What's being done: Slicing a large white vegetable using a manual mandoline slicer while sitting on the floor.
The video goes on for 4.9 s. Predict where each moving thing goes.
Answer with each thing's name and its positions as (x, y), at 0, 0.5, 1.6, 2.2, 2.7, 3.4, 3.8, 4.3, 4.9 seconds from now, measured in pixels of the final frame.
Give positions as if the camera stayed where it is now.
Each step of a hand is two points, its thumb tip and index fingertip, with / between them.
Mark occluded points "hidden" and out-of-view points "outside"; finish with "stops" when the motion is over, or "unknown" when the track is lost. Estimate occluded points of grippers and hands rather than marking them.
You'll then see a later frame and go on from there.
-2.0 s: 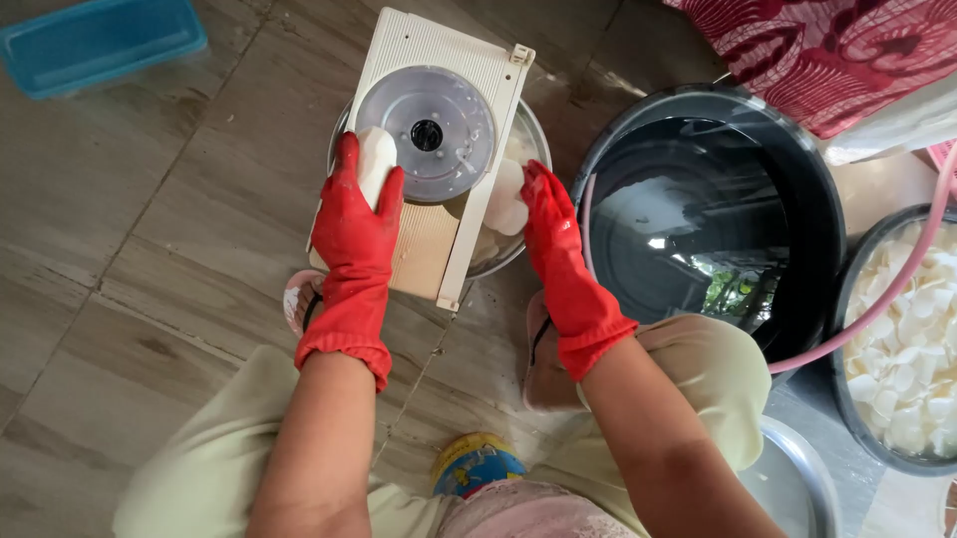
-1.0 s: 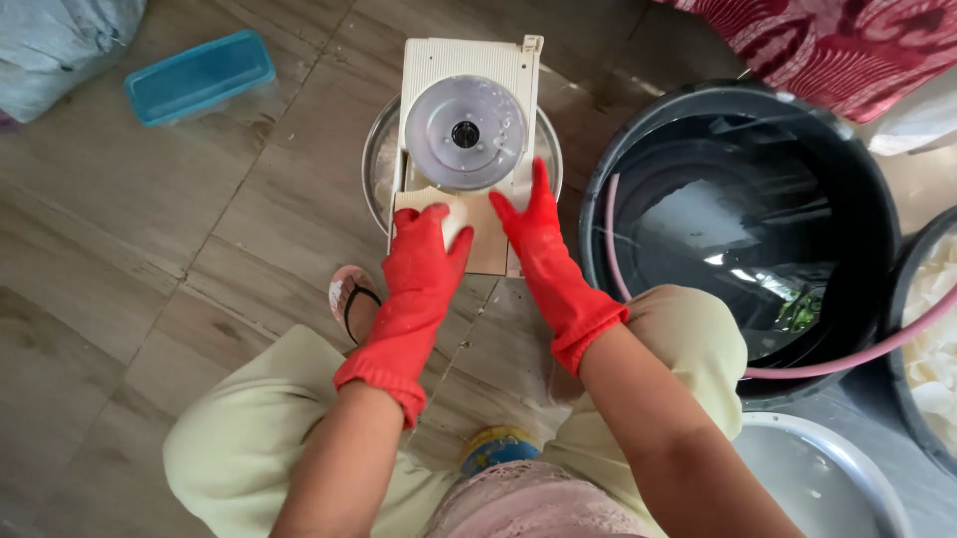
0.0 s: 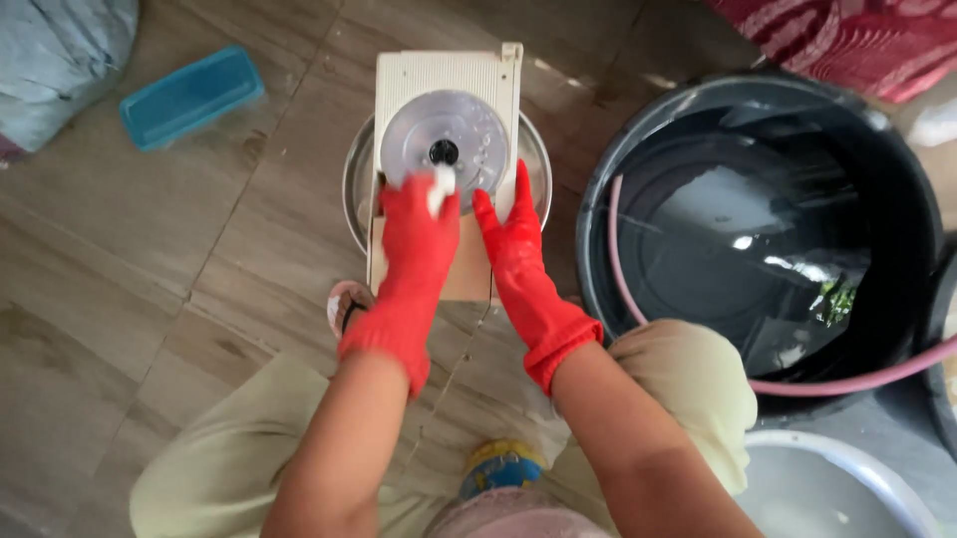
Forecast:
peeled white vegetable: (440, 187) (451, 183) (447, 168) (441, 217) (437, 226) (442, 192) (448, 164) (453, 158) (458, 167)
left hand: (455, 196)/(435, 187) (467, 194)/(444, 182) (464, 178)/(441, 170) (458, 221)/(437, 213) (458, 231)/(437, 219) (458, 204)/(437, 196) (459, 170)/(442, 168) (463, 172)/(448, 175) (467, 175)/(451, 182)

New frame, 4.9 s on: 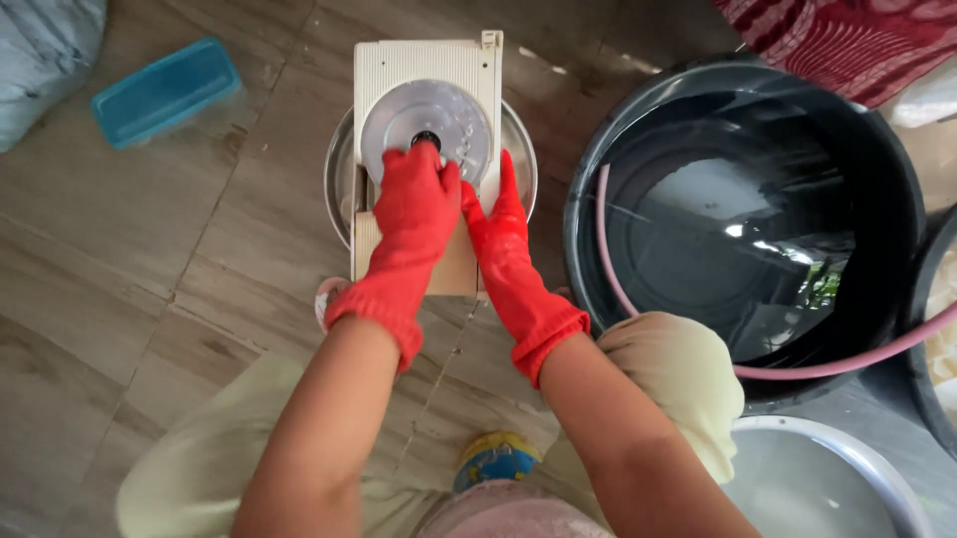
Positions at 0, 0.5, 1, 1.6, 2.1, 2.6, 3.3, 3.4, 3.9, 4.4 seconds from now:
peeled white vegetable: (443, 161) (441, 152) (426, 168) (440, 192) (441, 201) (445, 207) (449, 185) (473, 160) (459, 161) (455, 169)
cream mandoline slicer: (426, 166) (427, 164) (425, 141) (443, 145) (447, 137) (435, 145) stops
left hand: (452, 169)/(436, 177) (451, 154)/(437, 153) (419, 167)/(415, 159) (446, 211)/(428, 181) (447, 228)/(428, 195) (445, 218)/(436, 194) (448, 206)/(440, 178) (467, 177)/(453, 150) (460, 182)/(441, 150) (454, 187)/(434, 157)
right hand: (458, 178)/(506, 151) (461, 179)/(506, 149) (484, 180)/(513, 162) (483, 186)/(489, 175) (475, 182)/(484, 171) (473, 178)/(480, 169) (471, 187)/(476, 181) (474, 185)/(477, 179) (469, 184)/(472, 184) (465, 187)/(472, 184)

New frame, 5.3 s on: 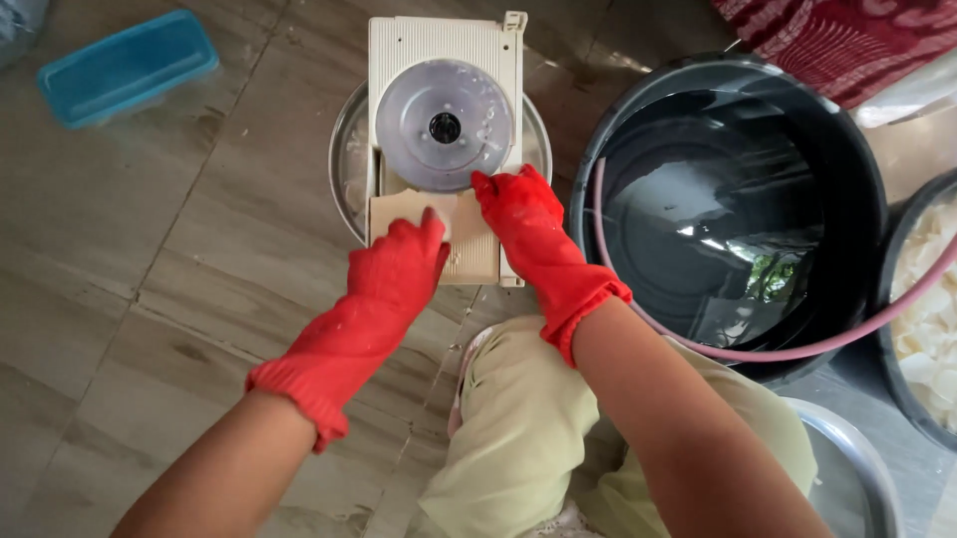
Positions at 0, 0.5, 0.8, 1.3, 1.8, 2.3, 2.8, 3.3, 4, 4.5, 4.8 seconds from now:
peeled white vegetable: (441, 226) (434, 214) (454, 143) (461, 140) (459, 136) (458, 133) (454, 154) (456, 169) (459, 175) (433, 230) (442, 144)
left hand: (440, 238)/(428, 204) (437, 232)/(420, 205) (455, 159)/(436, 130) (461, 159)/(441, 130) (461, 163)/(440, 134) (461, 158)/(437, 136) (459, 173)/(435, 158) (462, 183)/(436, 168) (470, 187)/(442, 165) (439, 239)/(414, 217) (448, 160)/(422, 139)
right hand: (483, 172)/(487, 197) (470, 178)/(481, 192) (469, 179)/(480, 191) (472, 180)/(482, 191) (470, 177)/(480, 195) (470, 178)/(479, 192) (469, 177)/(480, 194) (469, 195)/(475, 197) (479, 211)/(473, 189) stops

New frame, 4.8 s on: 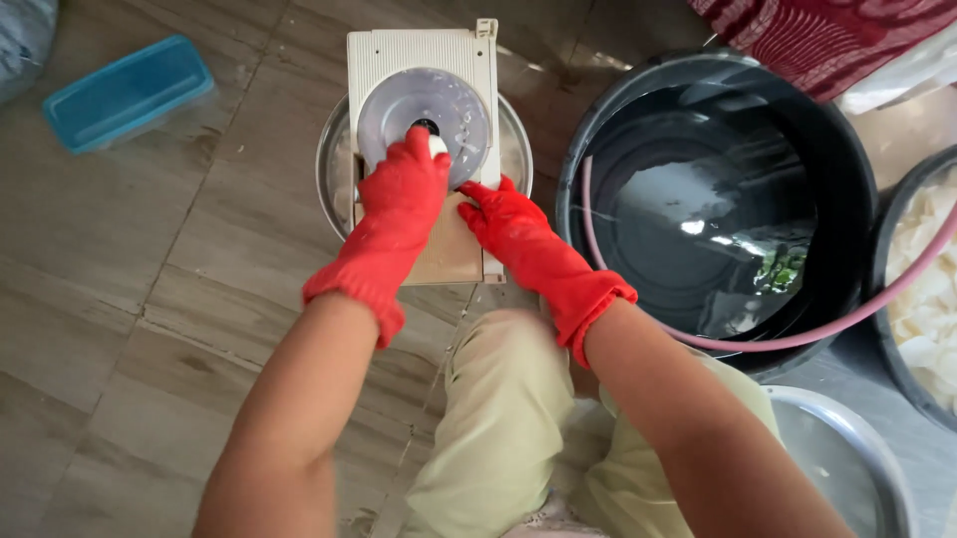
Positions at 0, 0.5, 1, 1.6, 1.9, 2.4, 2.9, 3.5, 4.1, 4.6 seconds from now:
peeled white vegetable: (434, 146) (439, 171) (427, 206) (428, 220) (444, 163) (443, 162) (436, 149) (437, 196) (426, 218) (433, 174)
left hand: (440, 162)/(414, 143) (446, 183)/(418, 164) (439, 219)/(412, 205) (441, 227)/(413, 209) (454, 180)/(425, 162) (449, 178)/(423, 168) (444, 166)/(415, 145) (446, 205)/(419, 190) (438, 223)/(413, 216) (437, 187)/(432, 163)

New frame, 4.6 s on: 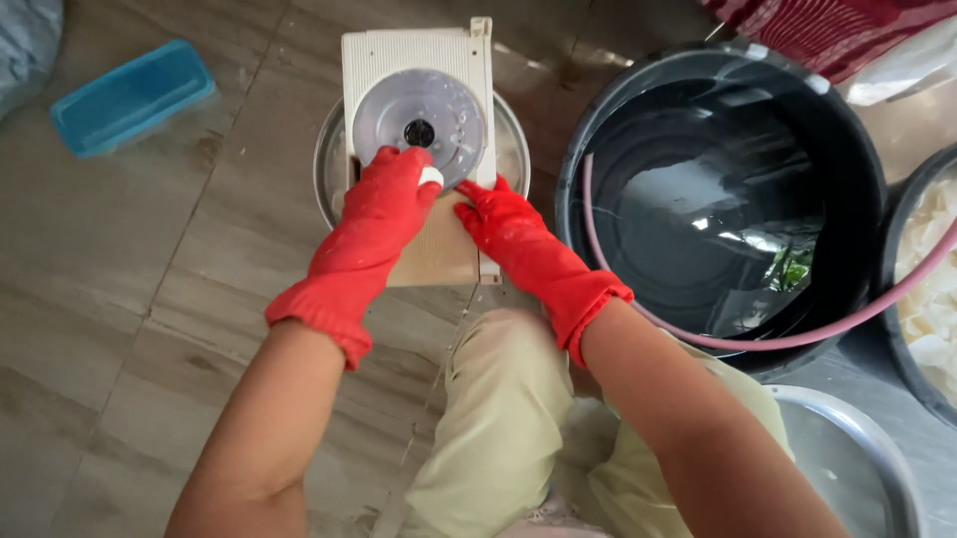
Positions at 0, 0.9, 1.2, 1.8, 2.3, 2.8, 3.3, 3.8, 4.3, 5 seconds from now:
peeled white vegetable: (429, 178) (431, 206) (423, 178) (425, 227) (425, 224) (430, 218) (424, 213) (424, 210) (430, 202) (423, 170)
left hand: (434, 191)/(428, 168) (469, 197)/(454, 179) (449, 169)/(436, 163) (457, 215)/(448, 178) (466, 212)/(446, 186) (470, 209)/(449, 183) (465, 203)/(437, 176) (464, 202)/(437, 171) (467, 197)/(440, 168) (456, 148)/(428, 135)

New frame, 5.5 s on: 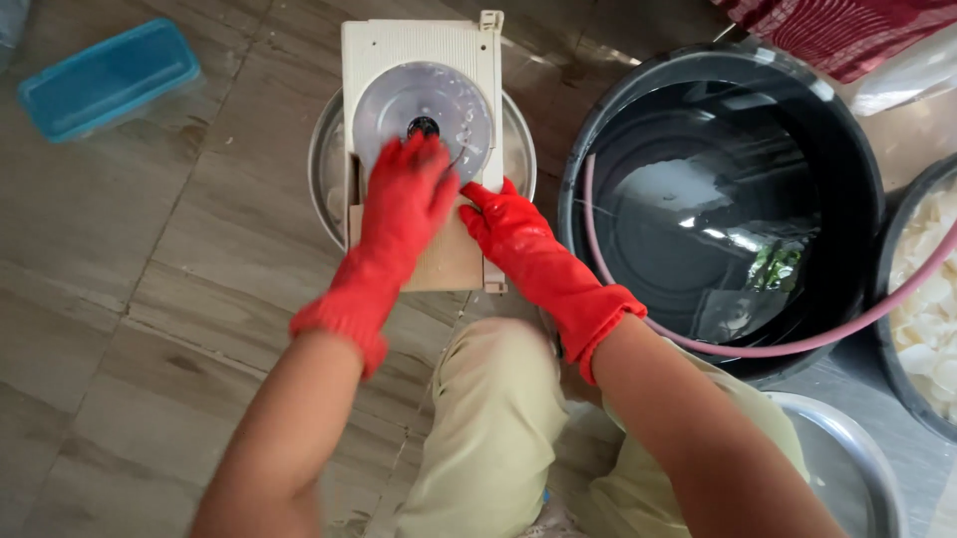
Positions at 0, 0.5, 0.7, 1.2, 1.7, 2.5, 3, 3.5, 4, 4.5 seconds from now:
left hand: (462, 175)/(448, 165) (462, 172)/(442, 155) (463, 177)/(443, 152) (457, 159)/(438, 129) (464, 156)/(446, 136) (465, 204)/(448, 178) (469, 199)/(452, 166) (473, 191)/(457, 165) (464, 176)/(453, 146) (431, 181)/(428, 170)

